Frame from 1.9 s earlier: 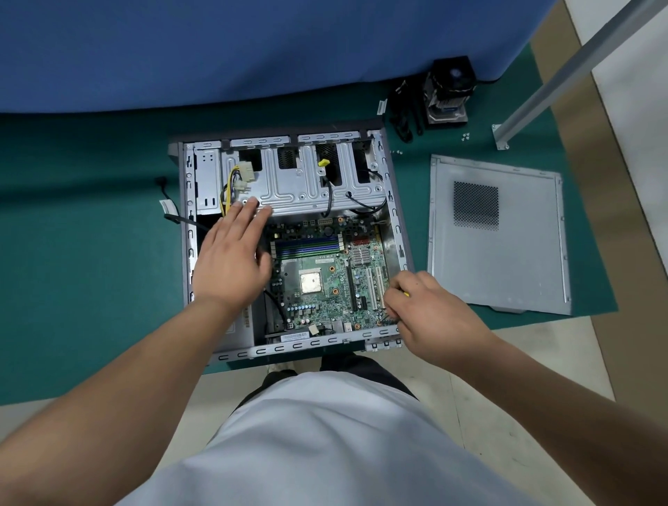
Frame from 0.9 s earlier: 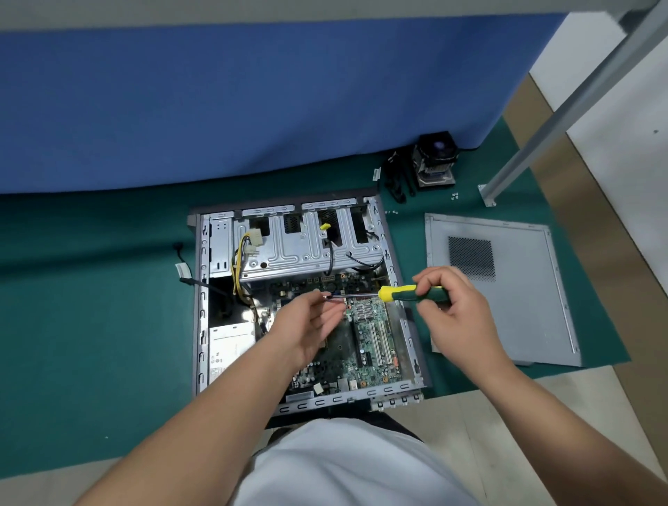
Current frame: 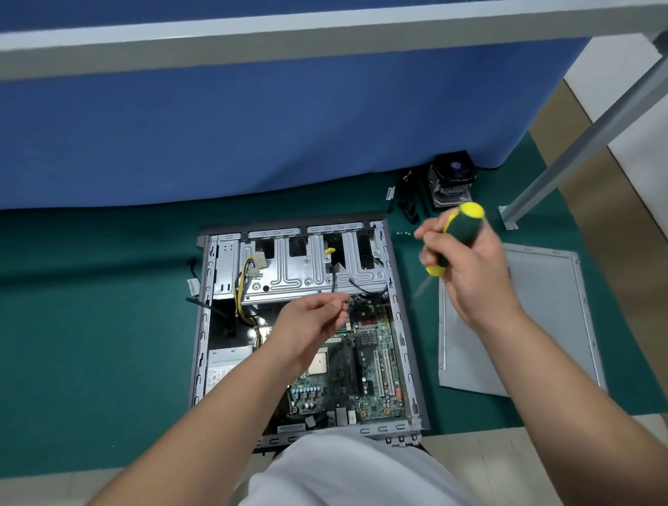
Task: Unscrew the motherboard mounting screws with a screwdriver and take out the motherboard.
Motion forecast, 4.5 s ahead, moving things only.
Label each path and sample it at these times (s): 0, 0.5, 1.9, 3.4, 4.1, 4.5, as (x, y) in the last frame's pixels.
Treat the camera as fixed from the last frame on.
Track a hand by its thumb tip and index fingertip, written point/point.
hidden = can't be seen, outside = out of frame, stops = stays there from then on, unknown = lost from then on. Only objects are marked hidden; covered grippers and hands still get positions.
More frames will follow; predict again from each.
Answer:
green and yellow screwdriver: (447, 250) (411, 267) (424, 223) (353, 354) (360, 343) (287, 310)
small silver screw: (344, 302) (375, 270) (411, 234) hidden hidden hidden
left hand: (342, 306)/(346, 300) (373, 275)/(368, 266) (328, 238)/(323, 217) (253, 333)/(265, 308) (242, 313)/(249, 277) (236, 316)/(251, 281)
right hand: (416, 240)/(428, 235) (376, 272)/(377, 271) (414, 229)/(415, 230) (350, 352)/(370, 329) (357, 342)/(368, 328) (286, 315)/(292, 296)

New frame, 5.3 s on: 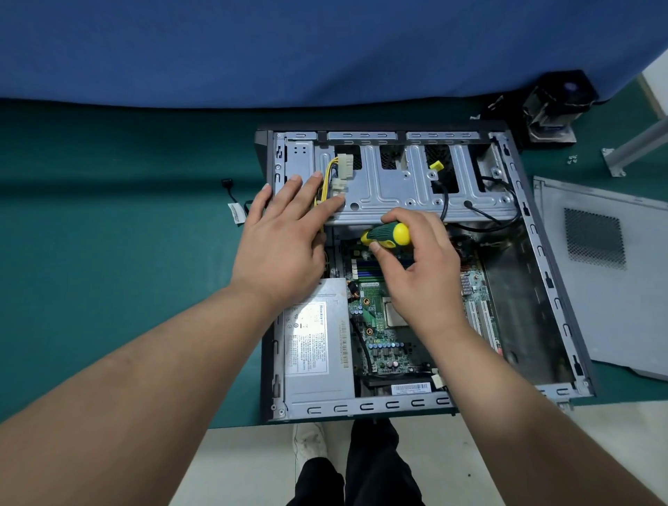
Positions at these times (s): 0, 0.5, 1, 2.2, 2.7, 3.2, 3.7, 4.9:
right hand: (379, 245)/(388, 220) (377, 245)/(387, 221) (369, 240)/(385, 216) (369, 236)/(384, 220) (366, 230)/(393, 228) (374, 241)/(389, 222) (375, 236)/(396, 222) (379, 228)/(400, 218)

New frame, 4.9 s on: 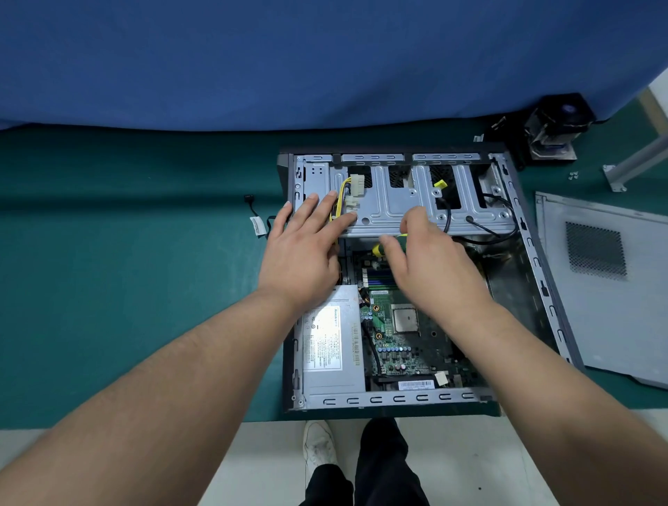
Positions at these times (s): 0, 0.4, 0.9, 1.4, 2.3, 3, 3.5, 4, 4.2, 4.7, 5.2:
green and yellow screwdriver: (382, 249) (387, 246) (386, 251) (384, 248) (405, 253) (542, 252) (587, 200) (638, 176) outside (627, 168) (581, 201)
small silver screw: hidden hidden hidden hidden hidden (412, 232) (463, 207) (496, 204) (507, 201) (551, 183) (531, 202)
left hand: (328, 248)/(348, 210) (329, 247)/(349, 210) (329, 246)/(348, 209) (327, 247)/(348, 210) (329, 245)/(348, 211) (417, 231)/(422, 232) (468, 208)/(470, 210) (498, 207)/(500, 207) (500, 208)/(506, 203) (559, 181)/(555, 195) (527, 197)/(541, 215)
right hand: (388, 241)/(406, 232) (393, 247)/(396, 230) (395, 259)/(395, 229) (394, 254)/(397, 228) (417, 261)/(421, 247) (584, 259)/(606, 245) (627, 191)/(641, 185) (662, 148)/(654, 154) outside (578, 173)/(586, 171) (546, 201)/(554, 203)

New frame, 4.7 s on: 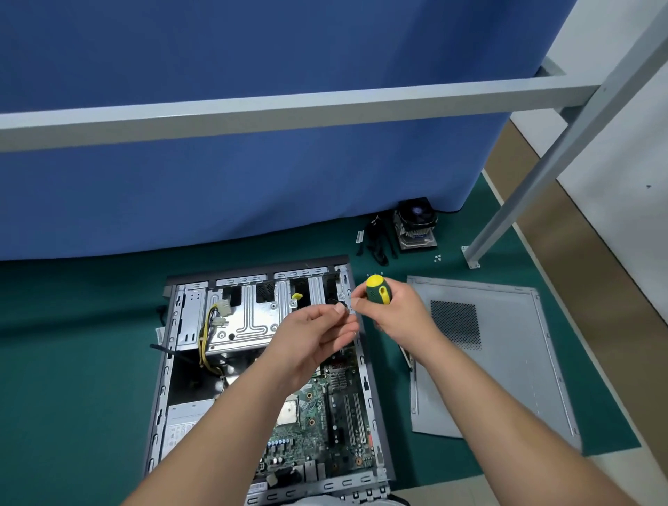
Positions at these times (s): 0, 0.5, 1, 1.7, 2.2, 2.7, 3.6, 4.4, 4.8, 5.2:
green and yellow screwdriver: (383, 297) (367, 318) (409, 283) (389, 265) (394, 270) (401, 334) (389, 365) hidden hidden hidden
small silver screw: (343, 307) (340, 318) (389, 290) (384, 275) stops
left hand: (341, 309)/(348, 315) (337, 314)/(350, 327) (312, 296)/(317, 291) (287, 300)/(283, 271) (288, 299)/(284, 271) (269, 342)/(276, 315) (232, 417)/(240, 414) (225, 462)/(228, 458) (228, 491)/(217, 489) (225, 476)/(224, 477)
right hand: (353, 302)/(356, 301) (343, 320)/(349, 321) (392, 286)/(397, 294) (388, 274)/(387, 269) (380, 271)/(391, 278) (381, 333)/(390, 332) (394, 390)/(385, 367) (340, 363)/(366, 326) (340, 366)/(364, 326) (339, 370)/(365, 326)

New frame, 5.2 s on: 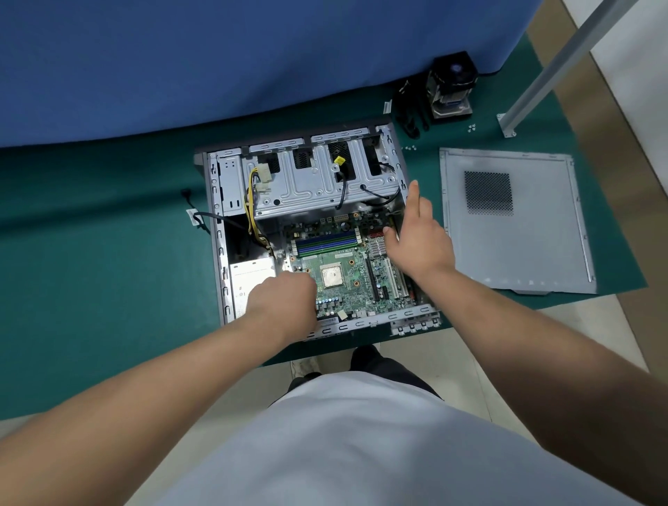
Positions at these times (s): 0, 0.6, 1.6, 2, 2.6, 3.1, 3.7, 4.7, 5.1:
green motherboard: (348, 270) (348, 270) (347, 269) (345, 269) (345, 265) (344, 259) (341, 260) (337, 251) (325, 243)
left hand: (298, 314)/(298, 314) (321, 328)/(307, 313) (335, 267)/(320, 274) (332, 276)/(317, 282) (327, 273)/(321, 273) (328, 270)/(327, 261) (277, 258)/(278, 246) (276, 257)/(272, 261) (279, 234)/(284, 230)
right hand: (390, 227)/(416, 182) (390, 229)/(414, 183) (379, 275)/(378, 278) (377, 280)/(377, 280) (371, 276)/(379, 277) (372, 268)/(377, 275) (359, 312)/(350, 296) (339, 284)/(334, 265) (332, 266)/(328, 239)

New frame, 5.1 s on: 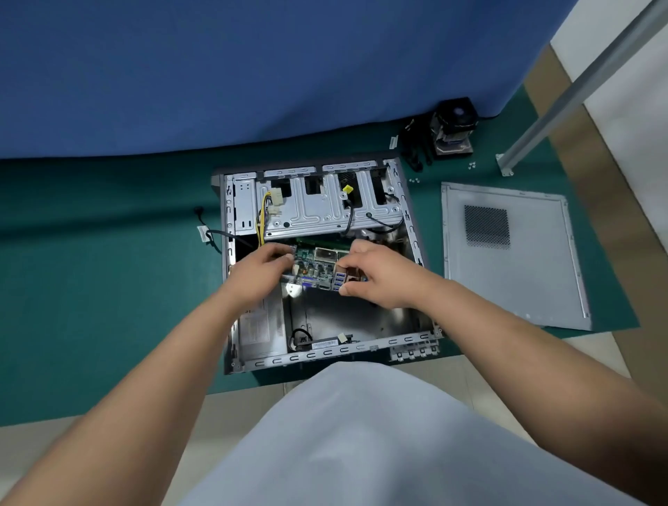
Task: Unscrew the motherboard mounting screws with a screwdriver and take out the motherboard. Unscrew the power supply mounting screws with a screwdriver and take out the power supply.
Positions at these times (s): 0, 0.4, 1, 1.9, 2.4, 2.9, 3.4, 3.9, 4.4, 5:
green motherboard: (332, 266) (326, 272) (344, 281) (464, 214) (512, 248) (507, 248) (504, 250) (511, 247) stops
left hand: (289, 255)/(294, 251) (283, 252)/(283, 255) (303, 269)/(309, 270) (452, 193)/(444, 200) (501, 235)/(486, 238) (487, 260)/(493, 238) (471, 272)/(492, 246) (477, 258)/(493, 245) (343, 275)/(347, 273) (308, 351)/(296, 346)
right hand: (339, 288)/(336, 262) (341, 293)/(338, 276) (360, 315)/(351, 293) (505, 236)/(515, 232) (554, 253)/(569, 249) (542, 258)/(554, 240) (518, 276)/(507, 247) (525, 282)/(508, 249) (442, 243)/(439, 226) (404, 257)/(411, 222)

